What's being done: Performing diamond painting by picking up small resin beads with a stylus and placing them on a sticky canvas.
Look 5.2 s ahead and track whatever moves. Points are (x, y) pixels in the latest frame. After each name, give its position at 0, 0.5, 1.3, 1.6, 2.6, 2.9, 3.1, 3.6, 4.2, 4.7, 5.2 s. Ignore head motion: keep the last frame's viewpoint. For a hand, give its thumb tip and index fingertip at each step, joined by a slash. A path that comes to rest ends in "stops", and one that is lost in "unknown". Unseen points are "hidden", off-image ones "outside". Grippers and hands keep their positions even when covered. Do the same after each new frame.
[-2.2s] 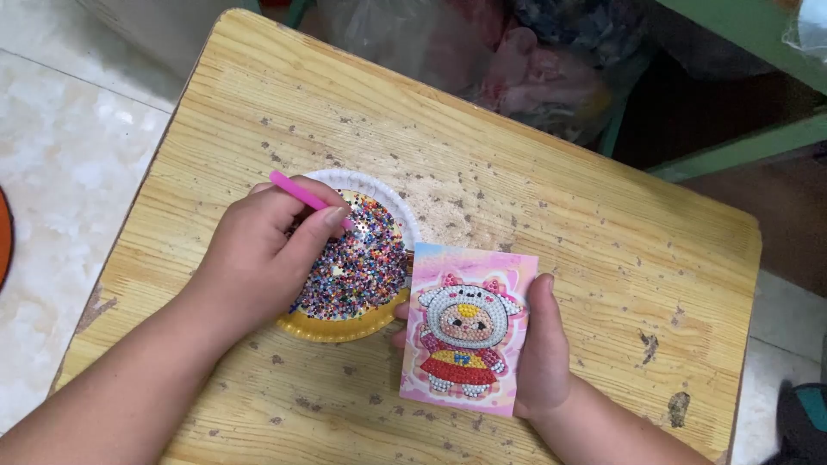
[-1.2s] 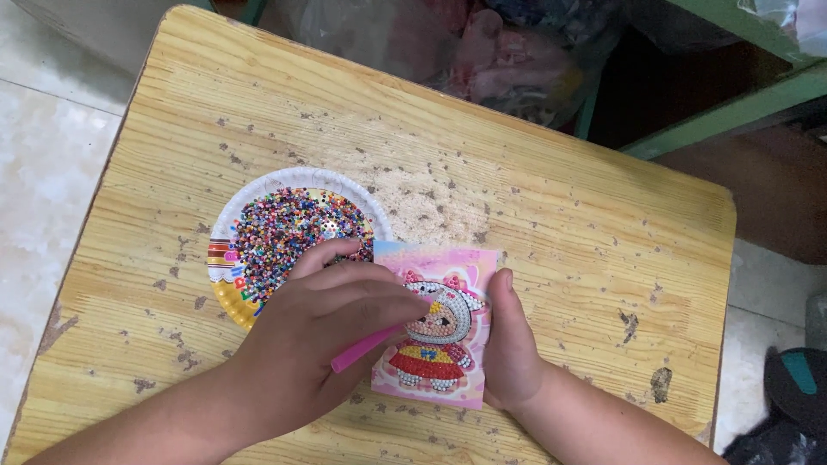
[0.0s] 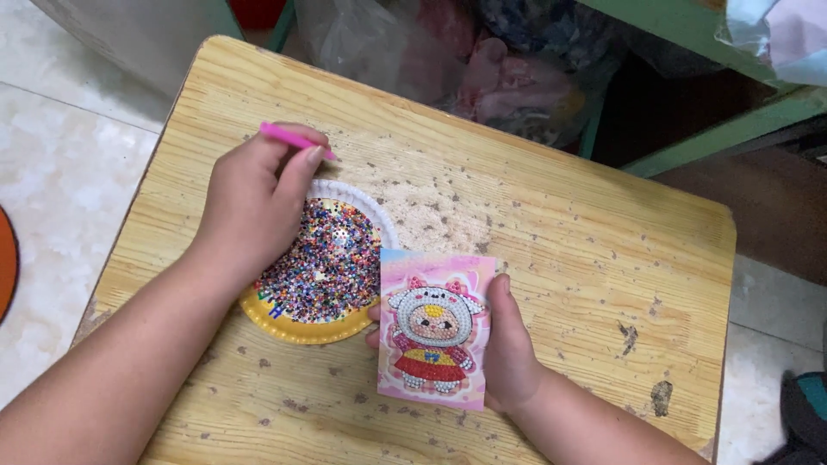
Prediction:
pink stylus: (298, 142) (316, 137) (417, 291) (418, 296) (397, 272) (287, 151) (290, 149) (319, 174) (328, 181) (375, 243) (416, 272)
left hand: (313, 150)/(332, 156) (329, 146)/(338, 150) (435, 300)/(457, 284) (434, 302)/(453, 289) (425, 282)/(441, 270) (313, 167)/(325, 182) (309, 164)/(317, 181) (333, 191)/(340, 194) (345, 199)/(349, 200) (408, 267)/(416, 264) (434, 282)/(443, 278)
right hand: (500, 276)/(389, 285) (501, 275)/(392, 286) (505, 268)/(422, 254) (503, 267)/(420, 261) (502, 268)/(420, 263) (509, 269)/(396, 289) (515, 267)/(401, 283) (517, 269)/(403, 281) (518, 270)/(406, 277) (519, 267)/(405, 275) (506, 272)/(424, 259)

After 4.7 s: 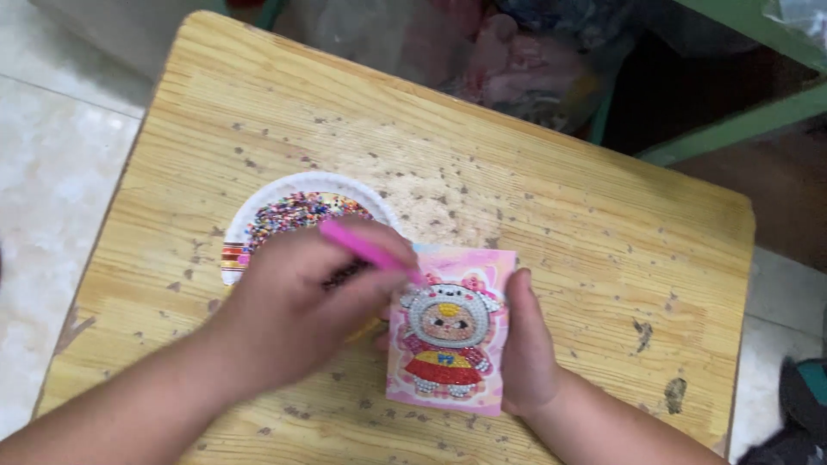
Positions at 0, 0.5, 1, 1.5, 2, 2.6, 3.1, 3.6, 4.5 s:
pink stylus: (372, 254) (417, 283) (419, 285) (304, 176) (339, 236) (308, 195) (349, 267) (284, 178) (305, 205)
left hand: (409, 280)/(418, 277) (437, 294)/(447, 289) (438, 297)/(447, 287) (318, 184)/(343, 196) (339, 260)/(297, 283) (330, 201)/(305, 239) (353, 287)/(336, 315) (306, 170)/(303, 215) (328, 217)/(305, 245)
right hand: (528, 273)/(404, 280) (513, 277)/(425, 262) (511, 275)/(420, 262) (521, 274)/(398, 285) (524, 276)/(404, 281) (527, 276)/(404, 281) (526, 277)/(404, 282) (524, 282)/(401, 285) (523, 282)/(398, 287)

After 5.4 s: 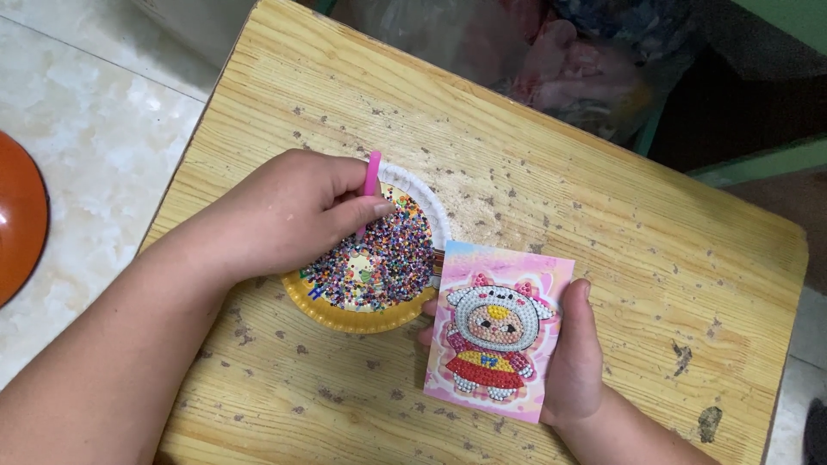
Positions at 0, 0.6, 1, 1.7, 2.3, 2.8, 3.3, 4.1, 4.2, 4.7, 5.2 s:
pink stylus: (368, 192) (367, 194) (369, 192) (373, 194) (412, 226) (469, 283) (469, 280) (471, 280) (471, 280) (432, 243) (363, 195)
left hand: (390, 207)/(347, 228) (387, 207)/(348, 228) (390, 207)/(357, 229) (394, 208)/(355, 228) (433, 252)/(451, 265) (492, 295)/(503, 290) (488, 293)/(501, 283) (492, 291)/(502, 287) (492, 291)/(502, 287) (460, 262)/(472, 257) (368, 218)/(358, 230)
right hand: (581, 287)/(447, 278) (584, 287)/(451, 277) (585, 288)/(450, 278) (584, 287)/(449, 277) (579, 282)/(449, 275) (564, 282)/(468, 253) (561, 283)/(466, 257) (560, 282)/(462, 260) (559, 282)/(462, 261) (567, 283)/(443, 284) (576, 288)/(447, 281)

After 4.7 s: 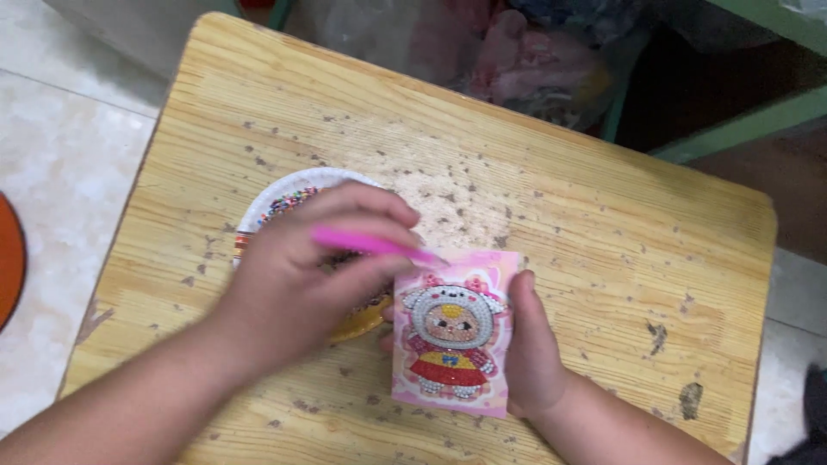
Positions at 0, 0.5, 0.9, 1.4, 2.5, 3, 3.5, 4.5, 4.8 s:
pink stylus: (379, 247) (316, 204) (320, 197) (423, 298) (337, 217) (313, 204) (315, 204) (317, 203) (392, 284)
left hand: (409, 264)/(420, 258) (324, 227)/(315, 240) (337, 221)/(342, 221) (457, 309)/(457, 301) (373, 240)/(373, 224) (316, 221)/(302, 238) (320, 222)/(309, 240) (329, 223)/(321, 240) (434, 304)/(434, 291)
right hand: (525, 273)/(408, 285) (532, 278)/(411, 283) (530, 275)/(408, 283) (524, 272)/(431, 266) (525, 270)/(406, 282) (528, 279)/(407, 281) (528, 278)/(407, 282) (529, 278)/(406, 284) (524, 274)/(426, 257)

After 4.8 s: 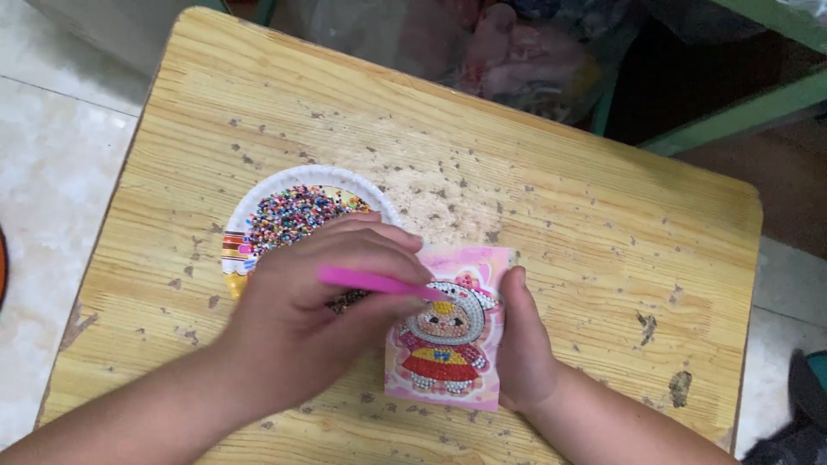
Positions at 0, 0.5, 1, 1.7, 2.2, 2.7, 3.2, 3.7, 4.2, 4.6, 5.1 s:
pink stylus: (382, 284) (419, 290) (420, 289) (281, 194) (315, 205) (291, 184) (329, 239) (328, 233) (300, 244) (286, 170) (288, 191)
left hand: (425, 303)/(424, 290) (452, 303)/(452, 295) (447, 299)/(452, 289) (310, 219)/(326, 231) (333, 216)/(337, 242) (314, 204)/(312, 221) (344, 271)/(331, 274) (337, 258)/(334, 265) (311, 255)/(279, 285) (309, 186)/(294, 210) (301, 211)/(300, 228)
right hand: (515, 271)/(417, 255) (514, 269)/(420, 258) (511, 269)/(423, 263) (518, 271)/(393, 284) (529, 271)/(404, 275) stops

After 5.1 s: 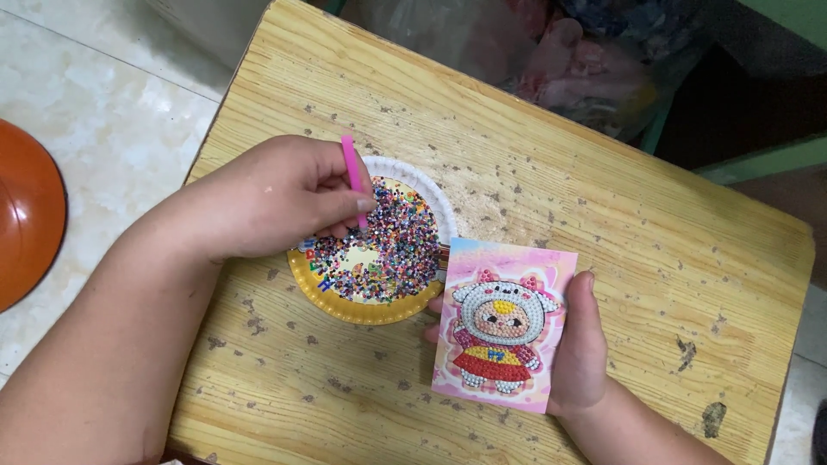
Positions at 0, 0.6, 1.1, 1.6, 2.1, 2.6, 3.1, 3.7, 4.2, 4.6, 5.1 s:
pink stylus: (355, 182) (335, 164) (347, 149) (352, 183) (361, 194) (403, 215) (475, 304) (481, 302) (354, 180) (334, 183) (356, 194)
pink cartoon diamond painting card: (504, 324) (504, 325) (503, 324) (503, 324) (503, 323) (499, 324) (488, 328) (488, 330) (491, 333) stops
left hand: (365, 202)/(361, 218) (356, 171)/(340, 204) (367, 161)/(359, 188) (361, 204)/(364, 216) (366, 218)/(366, 224) (423, 238)/(432, 248) (499, 317)/(511, 303) (499, 312)/(511, 302) (372, 207)/(376, 210) (343, 201)/(317, 220) (366, 209)/(344, 230)
right hand: (587, 280)/(458, 273) (588, 280)/(458, 272) (587, 278)/(459, 272) (587, 279)/(455, 272) (588, 281)/(456, 272) (584, 280)/(456, 274) (566, 282)/(471, 261) (564, 284)/(469, 263) (571, 286)/(448, 282) stops

